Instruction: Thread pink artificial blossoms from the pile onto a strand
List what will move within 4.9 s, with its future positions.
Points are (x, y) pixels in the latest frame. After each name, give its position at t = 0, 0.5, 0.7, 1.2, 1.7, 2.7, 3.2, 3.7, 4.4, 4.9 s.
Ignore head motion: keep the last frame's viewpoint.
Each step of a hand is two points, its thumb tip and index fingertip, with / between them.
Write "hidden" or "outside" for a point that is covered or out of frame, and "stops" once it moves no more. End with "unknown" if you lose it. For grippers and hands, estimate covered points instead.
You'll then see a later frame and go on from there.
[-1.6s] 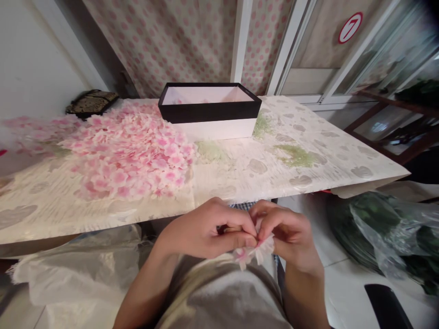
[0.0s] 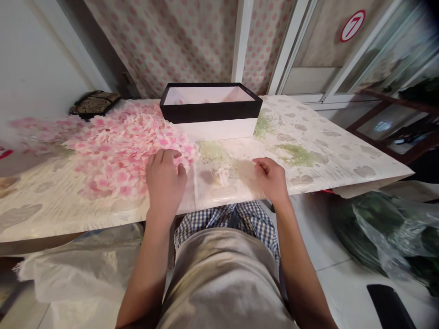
pink artificial blossom: hidden hidden (192, 153) (238, 188) (241, 192) (258, 204) (254, 207) (237, 210) (241, 209) (269, 196)
pink artificial blossom: hidden hidden hidden hidden hidden hidden (161, 165) (230, 201) (239, 200) (269, 194)
left hand: (180, 166)/(184, 157) (178, 153)/(179, 153) (193, 157)/(188, 151) (230, 184)/(240, 191) (241, 191)/(237, 188) (170, 182)/(168, 170) (168, 165)/(169, 166) (224, 191)/(230, 196) (237, 206)/(240, 189) (204, 178)/(208, 176)
right hand: (258, 166)/(252, 164) (256, 166)/(255, 162) (254, 166)/(254, 165) (245, 198)/(249, 193) (241, 198)/(245, 200) (254, 204)/(254, 204) (249, 205)/(251, 204) (234, 212)/(236, 214) (239, 209)/(242, 212) (263, 195)/(265, 194)

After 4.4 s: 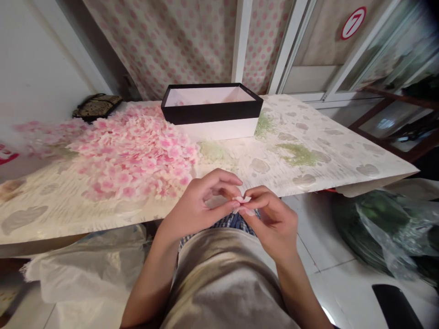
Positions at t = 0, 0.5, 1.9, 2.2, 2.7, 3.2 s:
strand of threaded pink blossoms: (223, 176) (223, 176) (242, 195) (247, 209) (247, 211) (235, 233)
pink artificial blossom: (244, 208) (272, 195) (278, 213) (279, 210) (279, 211) (270, 229)
pink artificial blossom: (241, 200) (272, 193) (278, 211) (279, 208) (279, 209) (269, 227)
left hand: (240, 206)/(242, 188) (206, 178)/(210, 177) (243, 188)/(232, 204) (251, 197)/(240, 214) (247, 206)/(260, 201) (252, 216)/(256, 220)
right hand: (242, 209)/(244, 212) (265, 194)/(267, 194) (268, 210)/(275, 210) (271, 209)/(279, 208) (271, 209)/(279, 207) (267, 225)/(269, 227)

